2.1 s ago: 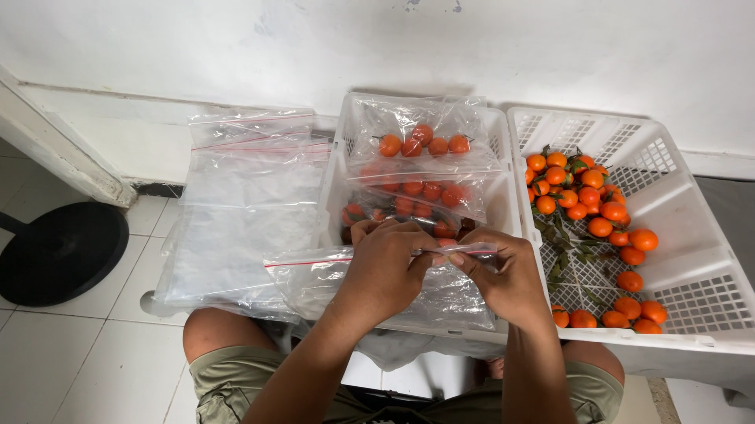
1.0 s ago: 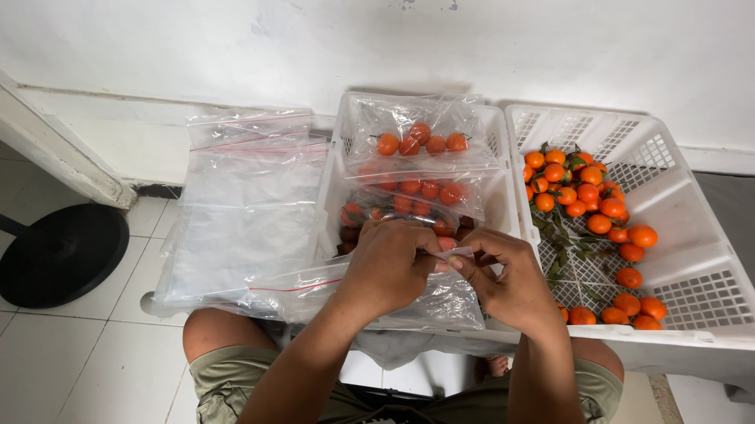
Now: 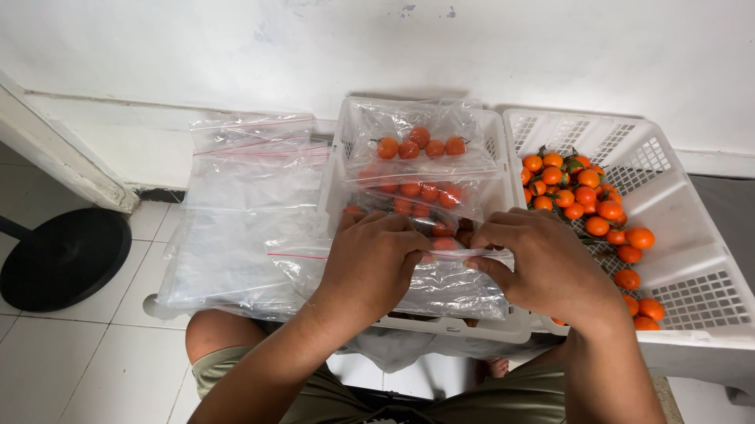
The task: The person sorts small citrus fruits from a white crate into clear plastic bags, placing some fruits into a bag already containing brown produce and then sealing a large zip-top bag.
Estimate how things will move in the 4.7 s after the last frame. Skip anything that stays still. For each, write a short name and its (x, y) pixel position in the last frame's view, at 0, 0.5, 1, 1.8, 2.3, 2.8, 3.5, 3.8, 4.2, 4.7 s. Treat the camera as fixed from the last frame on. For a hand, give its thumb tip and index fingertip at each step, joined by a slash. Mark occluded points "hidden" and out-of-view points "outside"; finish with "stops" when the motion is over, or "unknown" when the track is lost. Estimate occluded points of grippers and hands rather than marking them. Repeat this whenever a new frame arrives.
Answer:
clear zip-top bag of small oranges: (407, 283) (407, 282) (409, 286) (427, 291) (429, 292) (430, 295) (428, 296) (427, 297) (425, 294) (423, 289)
left hand: (418, 252)/(431, 252) (412, 250)/(429, 249) (413, 250)/(425, 246) (364, 243)/(361, 256) (367, 233)/(367, 238) (367, 233)/(369, 243) (362, 235)/(364, 245) (372, 241)/(371, 246) (370, 235)/(369, 243) (366, 231)/(371, 241)
right hand: (476, 265)/(473, 259) (467, 256)/(461, 260) (452, 255)/(449, 256) (395, 255)/(397, 249) (396, 243)/(394, 240) (381, 244)/(383, 249) (388, 252)/(388, 253) (389, 249)/(389, 251) (385, 240)/(386, 249) (387, 247)/(384, 250)

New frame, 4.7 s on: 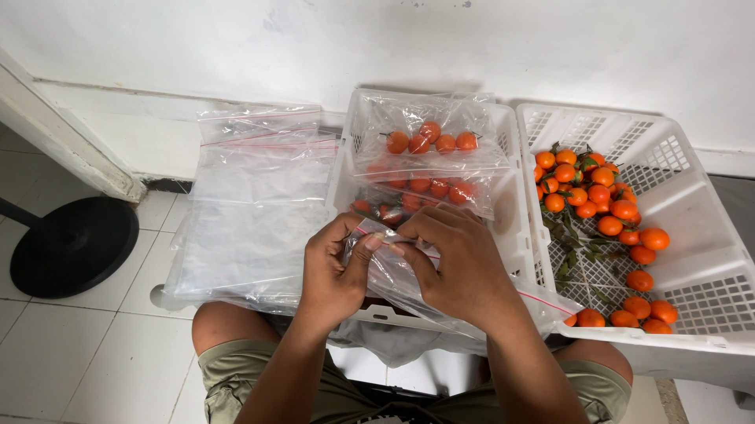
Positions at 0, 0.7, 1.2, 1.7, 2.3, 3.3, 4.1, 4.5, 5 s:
clear zip-top bag of small oranges: (434, 289) (431, 285) (431, 290) (432, 286) (430, 284) (431, 289) (435, 285) (434, 276) (430, 266)
left hand: (377, 228)/(381, 239) (380, 232)/(384, 238) (387, 240)/(389, 244) (389, 236)/(393, 242) (386, 227)/(391, 236) (372, 229)/(369, 238) (391, 233)/(387, 234) (380, 219)/(369, 210) (374, 211)/(370, 210)
right hand: (398, 245)/(395, 248) (400, 242)/(395, 248) (405, 251)/(400, 254) (400, 239)/(400, 245) (400, 243)/(400, 243) (387, 240)/(383, 239) (400, 236)/(401, 241) (414, 230)/(415, 235) (420, 224)/(418, 225)

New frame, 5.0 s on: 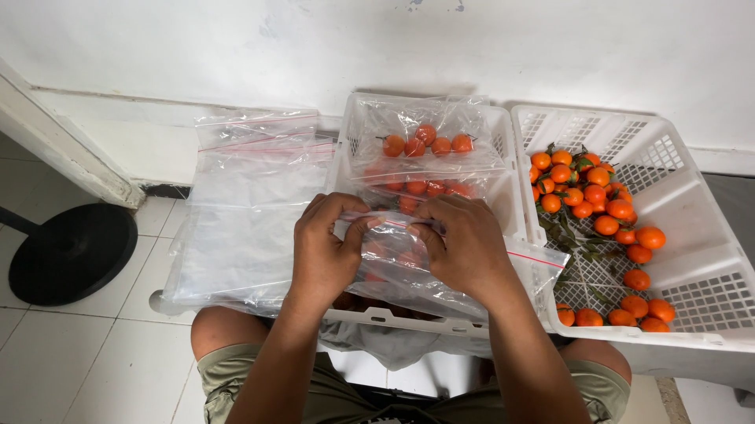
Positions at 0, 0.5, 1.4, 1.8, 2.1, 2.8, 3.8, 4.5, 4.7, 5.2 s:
clear zip-top bag of small oranges: (427, 269) (427, 264) (425, 258) (427, 257) (421, 255) (419, 255) (415, 248) (403, 247) (403, 248) (402, 232)
left hand: (371, 215)/(366, 213) (393, 219)/(397, 217) (406, 220)/(411, 213) (403, 221)/(412, 218) (404, 217)/(412, 218) (415, 226)/(424, 218) (424, 221)/(433, 208) (425, 214)/(435, 210) (425, 215)/(437, 211) (425, 181)/(413, 152)
right hand: (416, 226)/(415, 228) (422, 223)/(419, 219) (435, 218)/(429, 217) (440, 214)/(441, 220) (444, 220)/(442, 220) (451, 221)/(451, 222) (468, 211)/(467, 214) (469, 211)/(474, 215) (481, 211)/(483, 219) (471, 227)/(469, 223)

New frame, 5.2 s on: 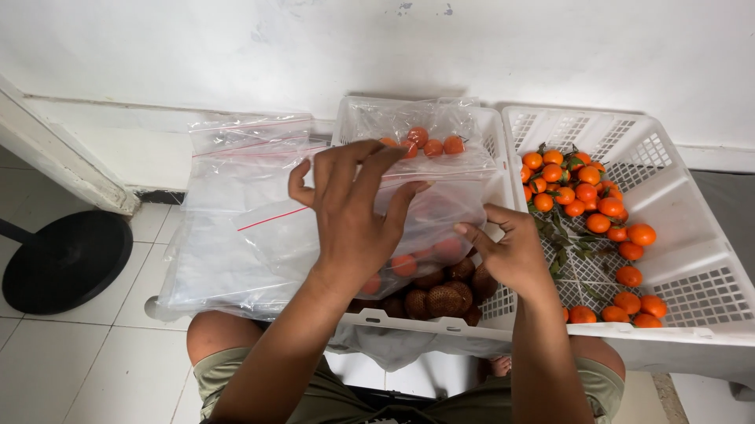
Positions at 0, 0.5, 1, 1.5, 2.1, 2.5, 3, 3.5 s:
clear zip-top bag of small oranges: (395, 232) (418, 224) (411, 229) (415, 223) (414, 231) (410, 234) (406, 244) (411, 253)
left hand: (416, 182)/(403, 153) (385, 311)/(361, 230) (393, 252)/(382, 234) (342, 220)/(359, 240) (363, 235)/(343, 225) (354, 283)/(353, 246) (318, 217)/(341, 205) (342, 273)/(350, 256)
right hand: (464, 227)/(461, 223) (502, 183)/(495, 188) (464, 220)/(464, 229) (481, 194)/(475, 204) (480, 242)/(502, 214) (476, 248)/(474, 226) (505, 238)/(489, 214) (479, 262)/(485, 260)

